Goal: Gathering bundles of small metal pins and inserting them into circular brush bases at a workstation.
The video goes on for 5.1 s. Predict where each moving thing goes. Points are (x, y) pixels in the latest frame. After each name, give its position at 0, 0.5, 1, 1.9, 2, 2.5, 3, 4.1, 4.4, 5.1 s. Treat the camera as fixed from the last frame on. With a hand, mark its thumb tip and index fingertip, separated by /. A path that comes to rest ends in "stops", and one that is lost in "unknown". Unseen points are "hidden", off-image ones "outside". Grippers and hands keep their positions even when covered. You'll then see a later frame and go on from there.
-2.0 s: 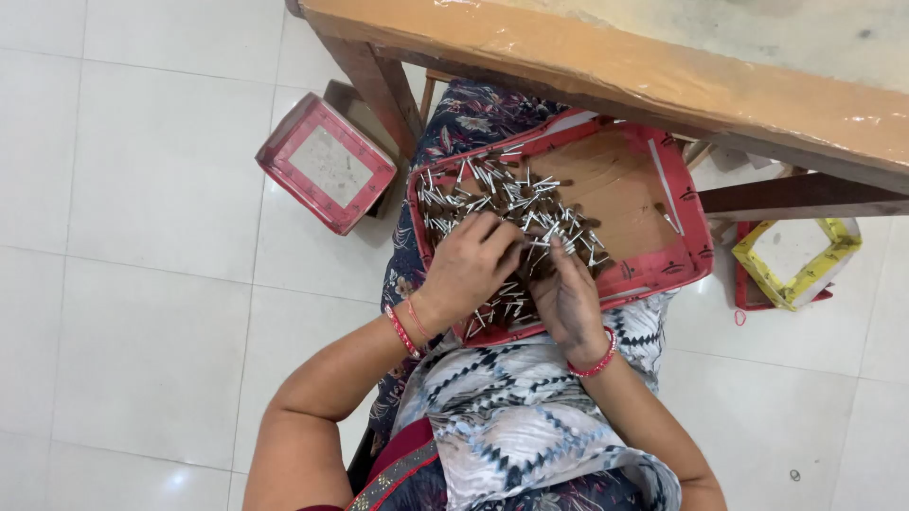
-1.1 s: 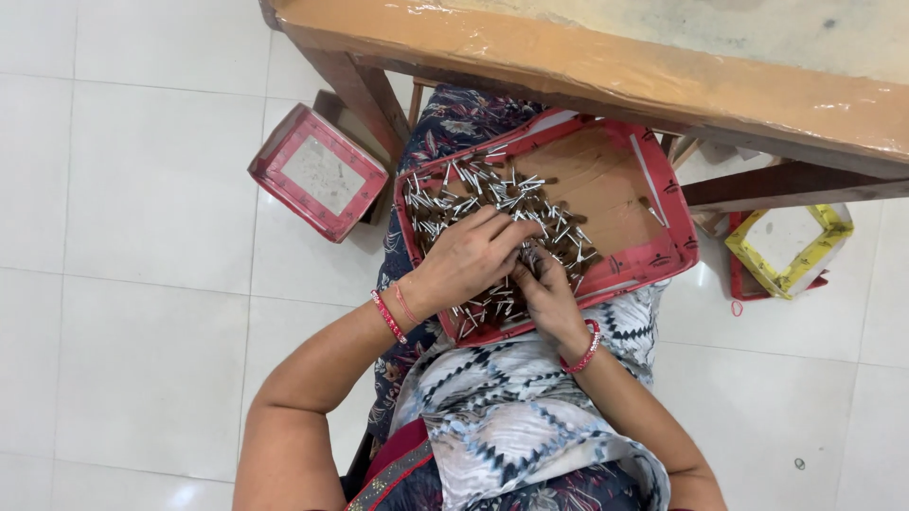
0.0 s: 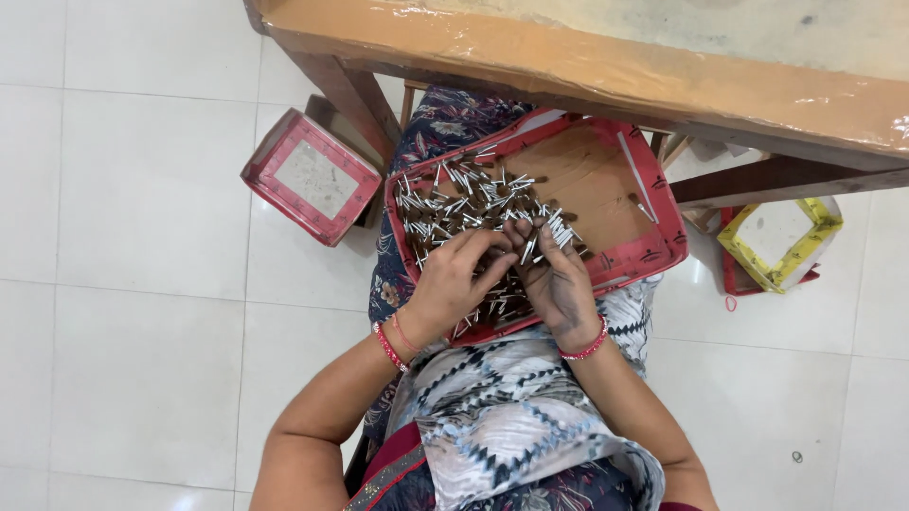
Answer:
bundle of metal pins with brown bristles: (552, 238) (537, 245) (532, 248) (540, 266) (538, 272) (524, 268) (521, 265) (544, 262) (540, 256) (529, 260)
left hand: (511, 260)/(505, 242) (508, 244)/(509, 229) (519, 286)/(534, 223) (473, 268)/(465, 246) (467, 264)/(473, 242) (490, 281)/(491, 269) (487, 266)/(499, 249) (487, 235)/(484, 218) (508, 262)/(507, 240) (505, 259)/(509, 233)
right hand: (551, 231)/(537, 224) (531, 242)/(515, 229) (530, 243)/(518, 237) (539, 259)/(523, 268) (552, 250)/(525, 262) (523, 258)/(501, 269) (512, 262)/(489, 264) (536, 260)/(522, 254) (537, 241)/(520, 246) (517, 262)/(507, 263)

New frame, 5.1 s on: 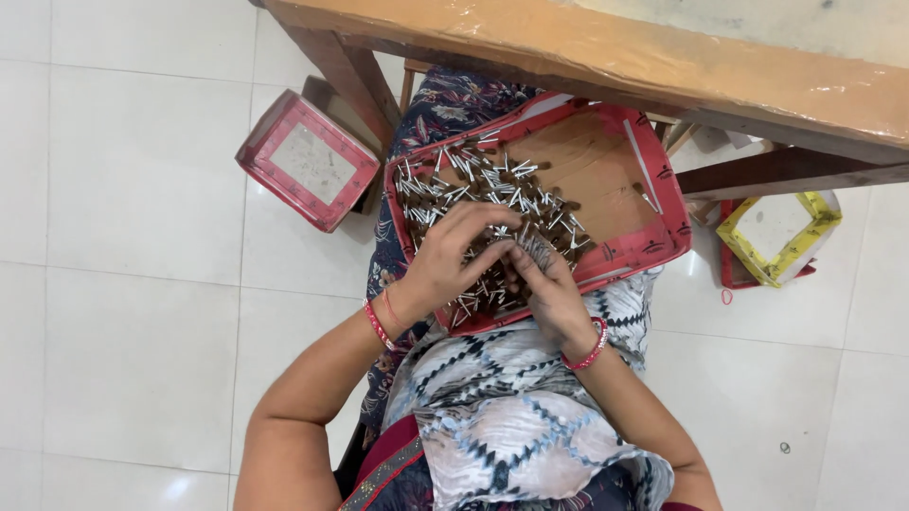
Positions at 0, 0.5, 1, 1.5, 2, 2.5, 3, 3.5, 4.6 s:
left hand: (509, 251)/(514, 225) (515, 245)/(529, 221) (519, 310)/(539, 238) (495, 196)/(489, 185) (472, 199)/(474, 182) (490, 233)/(503, 215) (518, 265)/(529, 244) (475, 168)/(481, 150) (500, 267)/(526, 228)
right hand: (519, 253)/(509, 254) (505, 260)/(497, 245) (515, 265)/(502, 253) (533, 252)/(515, 254) (537, 239)/(528, 251) (537, 235)/(509, 237) (560, 231)/(526, 229) (538, 241)/(526, 244) (524, 249)/(510, 237)

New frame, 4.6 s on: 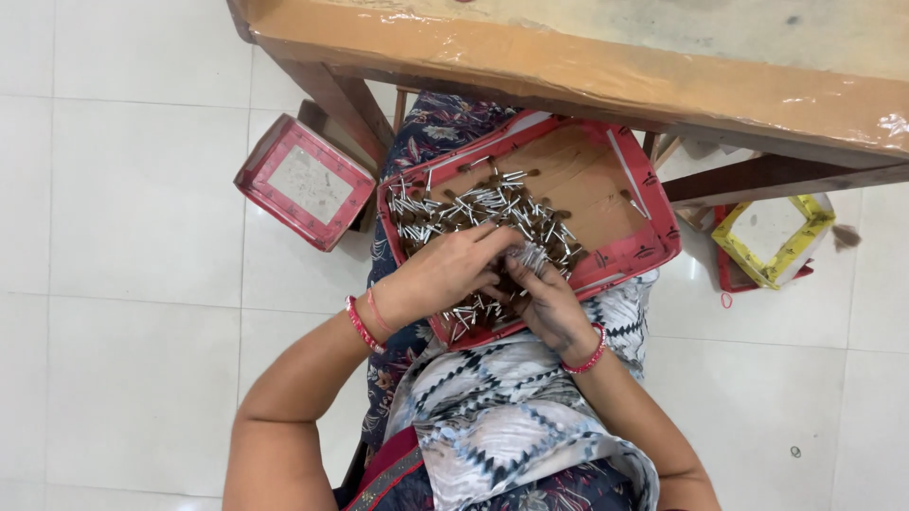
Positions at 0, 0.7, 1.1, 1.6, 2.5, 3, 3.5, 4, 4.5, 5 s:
bundle of metal pins with brown bristles: (528, 260) (546, 253) (533, 266) (559, 261) (551, 262) (550, 246) (548, 242) (559, 243) (557, 241) (553, 249)
left hand: (492, 280)/(516, 241) (520, 297)/(519, 277) (509, 283)/(508, 271) (494, 184)/(491, 172) (496, 206)/(500, 195) (501, 253)/(503, 233) (514, 228)/(511, 215) (515, 257)/(514, 234) (529, 251)/(526, 232) (529, 268)/(528, 252)
right hand: (516, 261)/(502, 250) (541, 239)/(515, 242) (540, 259)/(514, 256) (546, 253)/(534, 257) (541, 257)/(528, 256) (539, 241)/(528, 234) (542, 242)/(527, 233) (550, 237)/(530, 232) (550, 242)/(534, 231) (543, 247)/(532, 236)

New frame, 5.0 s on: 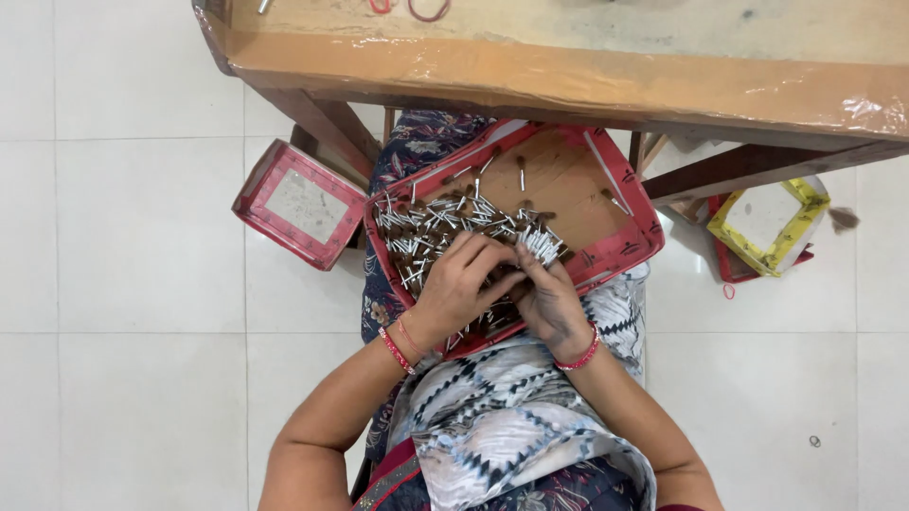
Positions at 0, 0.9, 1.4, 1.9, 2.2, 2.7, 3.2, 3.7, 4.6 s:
bundle of metal pins with brown bristles: (538, 251) (559, 237) (557, 238) (541, 250) (540, 255) (564, 249) (556, 243) (571, 245) (542, 251)
left hand: (512, 272)/(510, 256) (518, 199)/(518, 183) (522, 234)/(531, 212) (499, 240)/(494, 224) (521, 293)/(550, 226) (498, 246)/(504, 233) (504, 251)/(497, 228) (508, 227)/(519, 205) (490, 244)/(493, 231)
right hand: (528, 250)/(517, 240) (544, 231)/(538, 232) (552, 232)/(540, 222) (526, 252)/(518, 237) (521, 261)/(513, 250) (549, 242)/(546, 248) (546, 236)/(537, 241) (558, 240)/(549, 243) (526, 251)/(520, 232)

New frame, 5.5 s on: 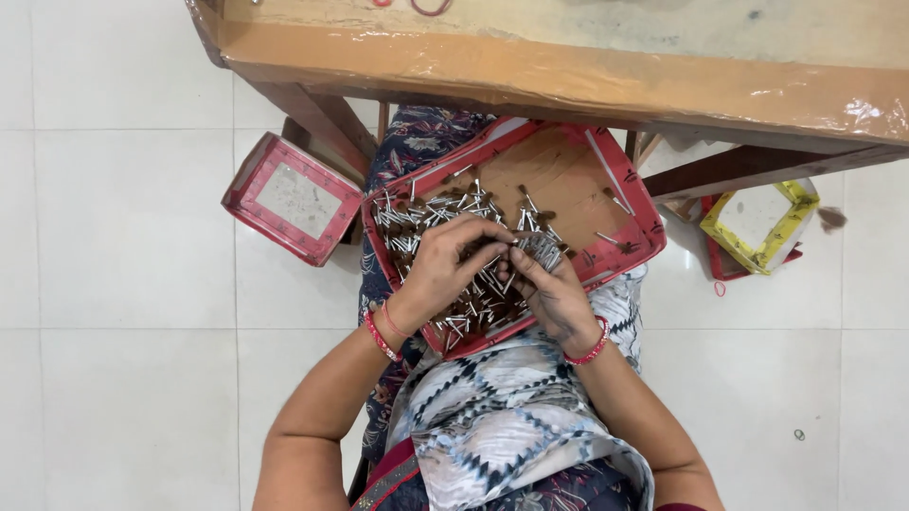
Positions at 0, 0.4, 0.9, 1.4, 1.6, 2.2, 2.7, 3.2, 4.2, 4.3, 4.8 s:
bundle of metal pins with brown bristles: (537, 253) (538, 251) (535, 258) (539, 261) (531, 262) (576, 253) (576, 238) (604, 239) (605, 241) (589, 241) (578, 237)
left hand: (499, 247)/(501, 232) (510, 241)/(511, 227) (500, 268)/(496, 255) (496, 256)/(500, 244) (479, 259)/(484, 240) (518, 209)/(535, 196) (532, 238)/(529, 221) (546, 210)/(557, 189) (524, 223)/(530, 205) (536, 223)/(537, 204) (539, 221)/(539, 200)
right hand: (521, 253)/(512, 240) (523, 251)/(511, 242) (522, 263)/(514, 245) (530, 272)/(515, 254) (519, 269)/(508, 255) (560, 246)/(552, 250) (565, 227)/(555, 225) (591, 227)/(583, 223) (586, 231)/(586, 228) (567, 237)/(570, 224) (567, 226)/(556, 231)

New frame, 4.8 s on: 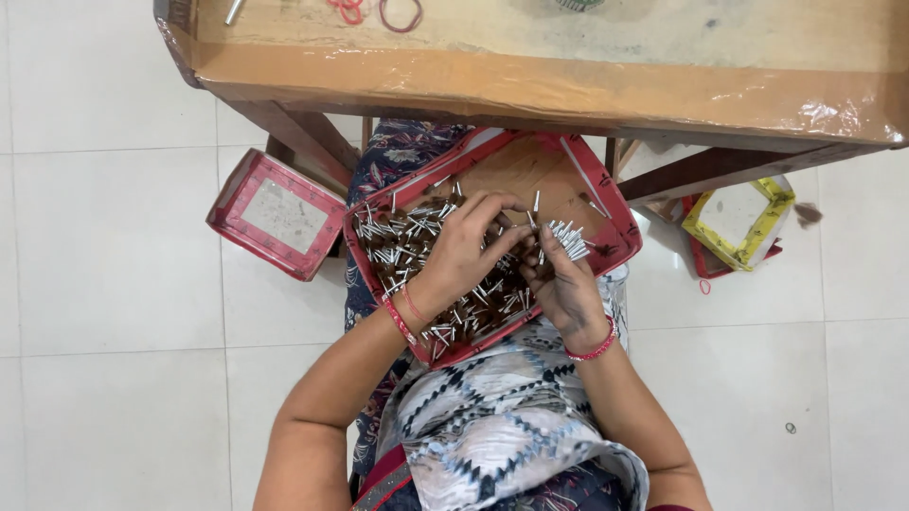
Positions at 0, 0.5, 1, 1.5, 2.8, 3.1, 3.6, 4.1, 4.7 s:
bundle of metal pins with brown bristles: (561, 243) (563, 244) (543, 253) (530, 265) (583, 233) (601, 226) (615, 225) (571, 234) (593, 240)
left hand: (521, 228)/(519, 208) (520, 262)/(518, 240) (519, 290)/(521, 240) (520, 310)/(549, 247) (510, 231)/(509, 206) (524, 224)/(519, 205) (552, 244)/(543, 215) (538, 251)/(553, 236) (491, 246)/(496, 237)
right hand: (550, 233)/(539, 237) (550, 233)/(538, 234) (529, 247)/(515, 247) (511, 271)/(502, 252) (564, 224)/(563, 217) (584, 217)/(581, 218) (606, 211)/(601, 215) (565, 232)/(552, 221) (580, 234)/(572, 223)

